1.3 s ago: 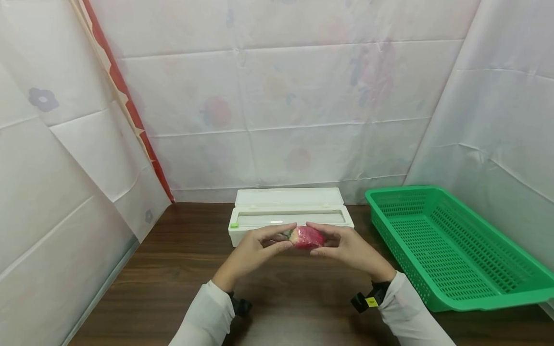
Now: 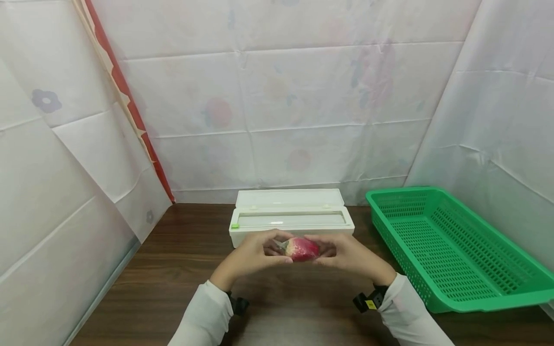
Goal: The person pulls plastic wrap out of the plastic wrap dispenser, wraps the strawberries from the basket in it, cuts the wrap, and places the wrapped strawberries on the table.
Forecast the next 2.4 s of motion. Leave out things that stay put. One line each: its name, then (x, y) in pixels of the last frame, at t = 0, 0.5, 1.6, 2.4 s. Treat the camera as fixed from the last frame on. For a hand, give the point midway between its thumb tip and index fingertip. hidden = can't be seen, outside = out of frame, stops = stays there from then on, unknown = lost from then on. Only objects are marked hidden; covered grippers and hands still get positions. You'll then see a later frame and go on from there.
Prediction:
plastic-wrapped red strawberry: (301, 250) (299, 264) (294, 273) (295, 271)
left hand: (285, 252) (285, 266) (280, 274) (278, 270)
right hand: (301, 252) (296, 269) (291, 277) (291, 273)

